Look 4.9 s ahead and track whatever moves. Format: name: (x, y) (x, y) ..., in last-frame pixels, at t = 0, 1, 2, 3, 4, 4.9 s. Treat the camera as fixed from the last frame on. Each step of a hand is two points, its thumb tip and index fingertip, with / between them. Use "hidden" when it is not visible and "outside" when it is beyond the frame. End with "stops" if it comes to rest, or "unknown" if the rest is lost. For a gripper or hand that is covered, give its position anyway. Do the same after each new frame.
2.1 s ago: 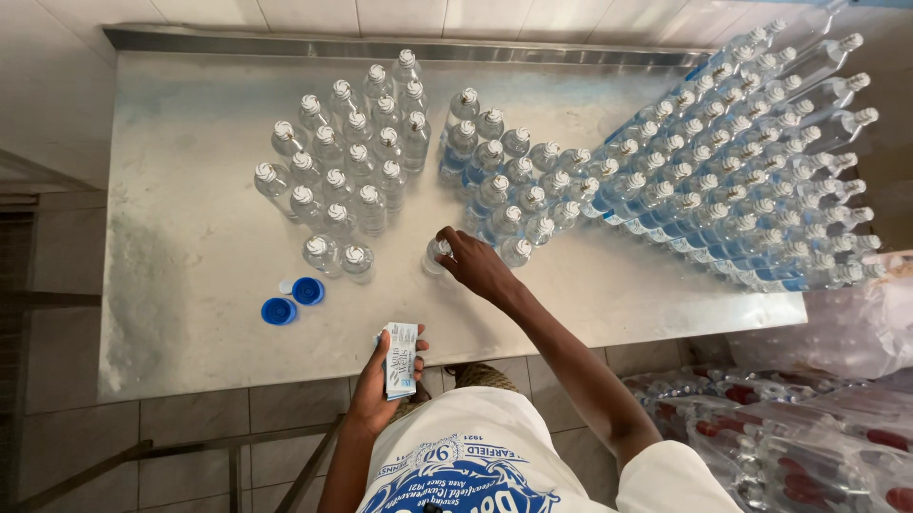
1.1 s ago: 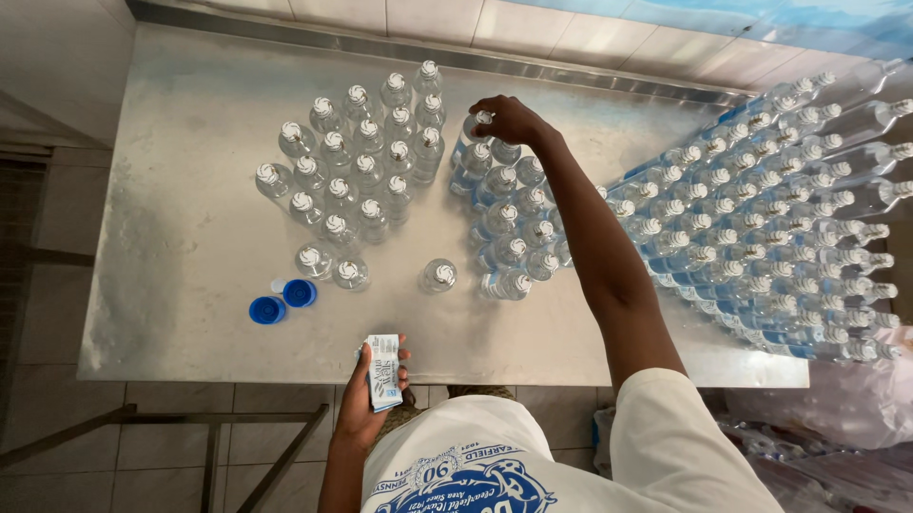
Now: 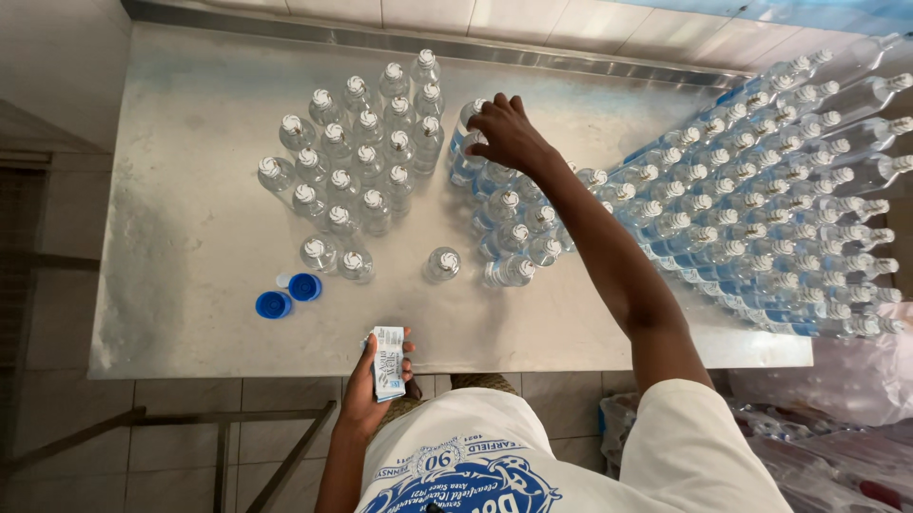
stack of blue and white labels: (388, 362) (384, 366) (386, 366) (412, 372) (396, 360) (374, 376)
blue and white sleeve label: hidden hidden hidden (423, 351) (445, 267) (440, 274)
left hand: (372, 338)/(406, 331) (368, 341)/(402, 333) (371, 342)/(404, 334) (410, 341)/(442, 348) (383, 330)/(419, 332) (356, 348)/(396, 344)
right hand: (465, 156)/(469, 131) (473, 119)/(465, 109) (467, 152)/(462, 135) (433, 346)/(428, 325) (464, 275)/(460, 260) (429, 282)/(464, 233)

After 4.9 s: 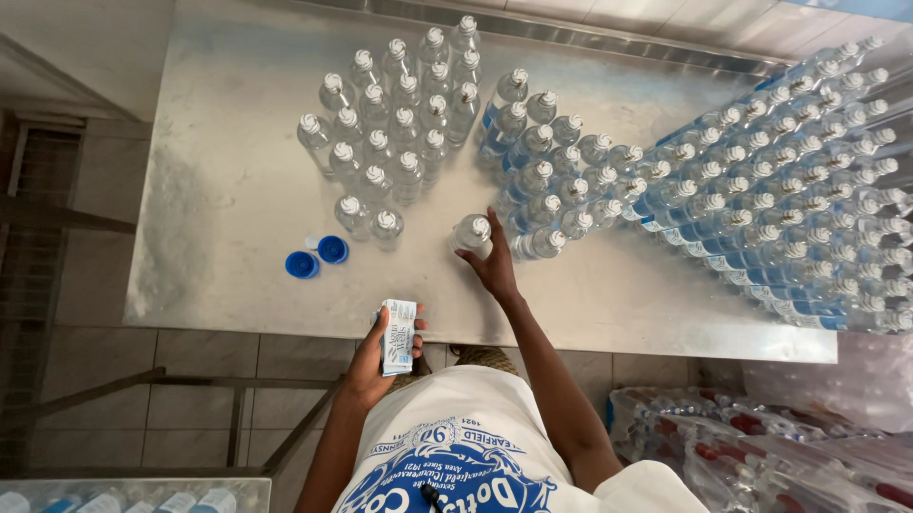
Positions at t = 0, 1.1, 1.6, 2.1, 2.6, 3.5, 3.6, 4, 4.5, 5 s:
stack of blue and white labels: (398, 336) (407, 330) (402, 332) (411, 330) (383, 337) (422, 329) (425, 330) (438, 336) (469, 366) (467, 372)
clear bottle with white cap: (472, 234) (468, 236) (497, 158) stops
clear bottle with white cap: (462, 111) (462, 111) (462, 111) (462, 111) (462, 111) (456, 265) stops
blue and white sleeve label: (468, 241) (463, 242) (489, 170) stops
left hand: (383, 307)/(420, 308) (394, 300)/(431, 301) (387, 303)/(424, 301) (395, 302)/(432, 301) (368, 311)/(405, 304) (412, 299)/(447, 303) (418, 301)/(451, 305) (430, 307)/(464, 311) (464, 334)/(488, 342) (464, 330)/(493, 344)
right hand: (456, 250)/(493, 204) (469, 241)/(469, 224) (501, 163)/(500, 147) (489, 169)/(487, 143) (418, 202)/(424, 171) (453, 272)/(462, 256) (452, 281)/(461, 263) (457, 278)/(463, 257) (481, 347)/(478, 324) (482, 331)/(483, 322)

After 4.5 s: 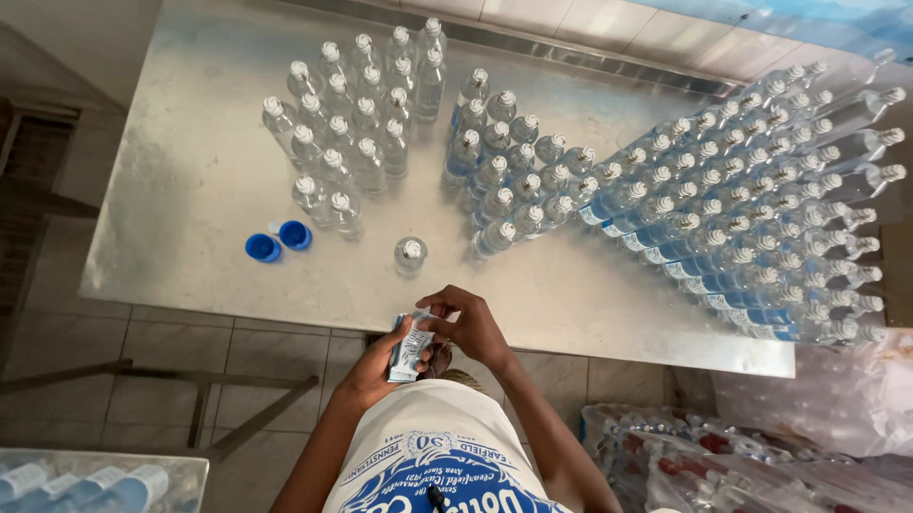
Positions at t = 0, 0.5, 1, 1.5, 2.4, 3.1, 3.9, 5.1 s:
stack of blue and white labels: (409, 348) (402, 349) (363, 290) (356, 290) (344, 309) (348, 298) (339, 299) (376, 299)
clear bottle with white cap: (409, 255) (409, 255) (409, 255) (409, 255) (413, 259) (406, 255) (449, 188) (456, 184)
clear bottle with white cap: (394, 145) (394, 145) (394, 145) (394, 145) (394, 145) (394, 145) (394, 145) (413, 245)
blue and white sleeve label: (417, 331) (412, 331) (400, 262) (405, 256) (410, 267) (403, 260) (446, 196) (448, 195)
left hand: (408, 317)/(433, 327) (402, 307)/(432, 325) (355, 260)/(385, 269) (348, 262)/(377, 270) (332, 283)/(361, 284) (334, 270)/(368, 275) (325, 273)/(360, 275) (369, 270)/(403, 278)
right hand: (422, 328)/(421, 306) (424, 313)/(424, 303) (413, 255)/(411, 246) (427, 262)/(426, 246) (401, 278)/(426, 228) (404, 261)/(407, 242) (454, 183)/(466, 170) (409, 248)/(420, 233)

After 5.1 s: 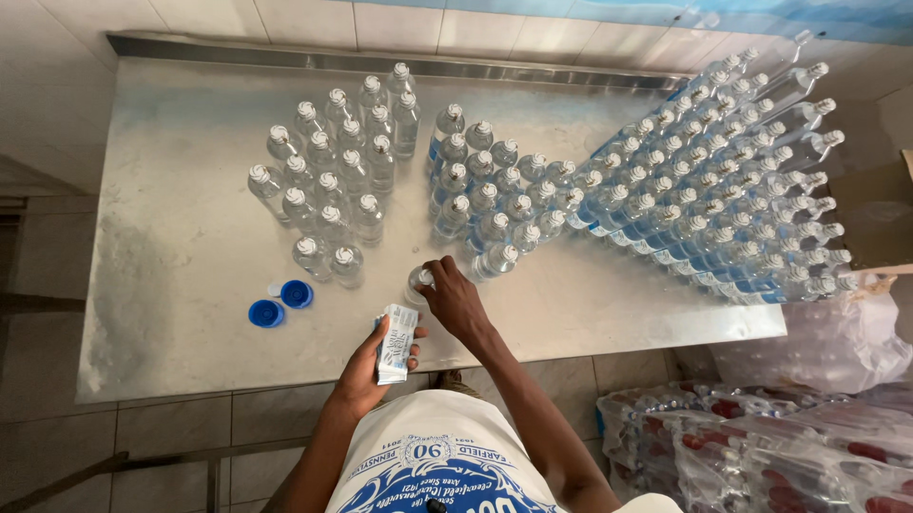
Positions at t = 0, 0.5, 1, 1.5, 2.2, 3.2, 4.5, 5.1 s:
stack of blue and white labels: (397, 343) (407, 356) (407, 361) (387, 351) (377, 355) (367, 367) (375, 361) (353, 376)
clear bottle with white cap: (421, 282) (422, 291) (422, 291) (422, 291) (422, 291) (422, 290) (460, 251) (461, 249)
blue and white sleeve label: hidden (415, 334) (418, 335) (435, 287) (421, 289) (419, 298) (454, 259) (455, 258)
left hand: (386, 317)/(417, 317) (400, 325)/(429, 325) (402, 327)/(433, 334) (374, 324)/(406, 324) (363, 328)/(396, 326) (353, 342)/(385, 337) (361, 335)/(394, 330) (338, 352)/(371, 342)
right hand: (417, 286)/(426, 270) (422, 319)/(422, 296) (433, 318)/(425, 302) (447, 278)/(440, 268) (438, 297)/(437, 279) (416, 312)/(429, 265) (461, 249)/(470, 230) (408, 137)/(409, 110)

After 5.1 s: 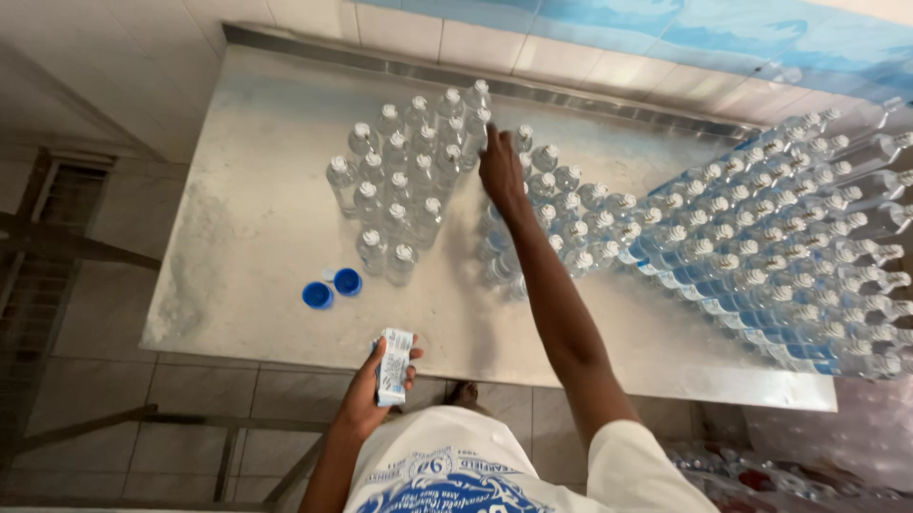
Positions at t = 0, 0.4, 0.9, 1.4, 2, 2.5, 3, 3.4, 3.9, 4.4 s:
stack of blue and white labels: (394, 366) (376, 366) (429, 359) (456, 369) (466, 385) (449, 375) (433, 359) (431, 358) (424, 358) (422, 364)
clear bottle with white cap: (478, 131) (477, 164) (470, 296) (473, 302) stops
blue and white sleeve label: hidden hidden hidden hidden (478, 365) (468, 350) (474, 291) (474, 300) (469, 309) (464, 309)
left hand: (384, 341)/(414, 337) (363, 340)/(397, 335) (423, 330)/(455, 336) (456, 342)/(480, 351) (474, 356)/(491, 364) (452, 341)/(478, 356) (429, 328)/(459, 339) (428, 327)/(456, 337) (420, 327)/(449, 335) (416, 333)/(445, 342)
right hand: (480, 149)/(486, 125) (473, 167)/(479, 155) (463, 295)/(474, 286) (470, 308)/(478, 292) (481, 360)/(483, 338) (486, 340)/(483, 332) (491, 305)/(490, 298) (471, 322)/(499, 281) (460, 322)/(489, 271) (455, 324)/(482, 278)

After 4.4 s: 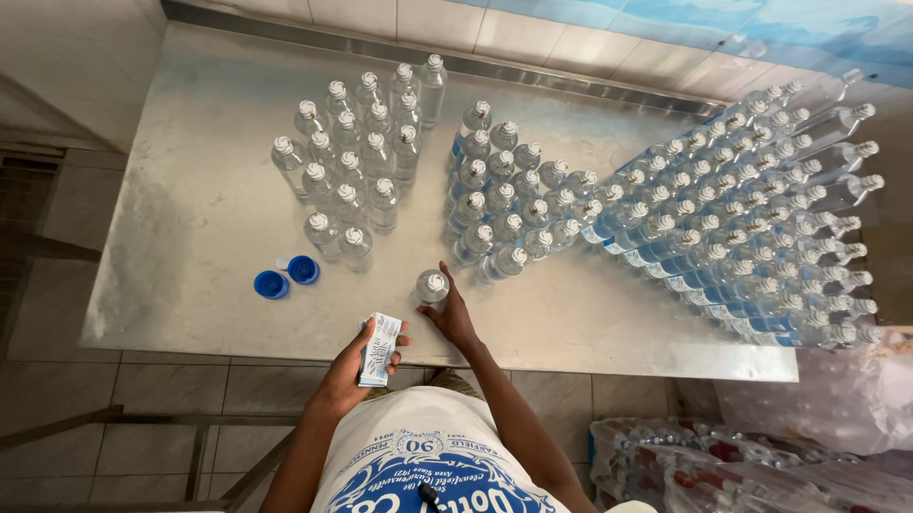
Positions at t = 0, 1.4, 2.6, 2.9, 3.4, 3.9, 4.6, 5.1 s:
stack of blue and white labels: (378, 351) (374, 336) (376, 333) (369, 329) (359, 337) (337, 367) (357, 350) (381, 359)
clear bottle with white cap: (431, 288) (477, 278) stops
clear bottle with white cap: (431, 87) (431, 87) (431, 87) (431, 87) (431, 87) (427, 93) (415, 220) (410, 296)
blue and white sleeve label: (427, 294) (468, 283) hidden hidden hidden (466, 283) stops
left hand: (371, 319)/(404, 327) (369, 304)/(403, 314) (373, 302)/(404, 313) (363, 302)/(397, 306) (351, 309)/(384, 311) (323, 340)/(361, 337) (350, 320)/(388, 325) (376, 329)/(412, 335)
right hand: (416, 309)/(444, 261) (479, 276)/(499, 274) (445, 237)/(445, 234) (438, 239)/(440, 226) (439, 230)/(434, 235) (428, 76)/(432, 65) (415, 214)/(426, 205) (404, 301)/(420, 296)

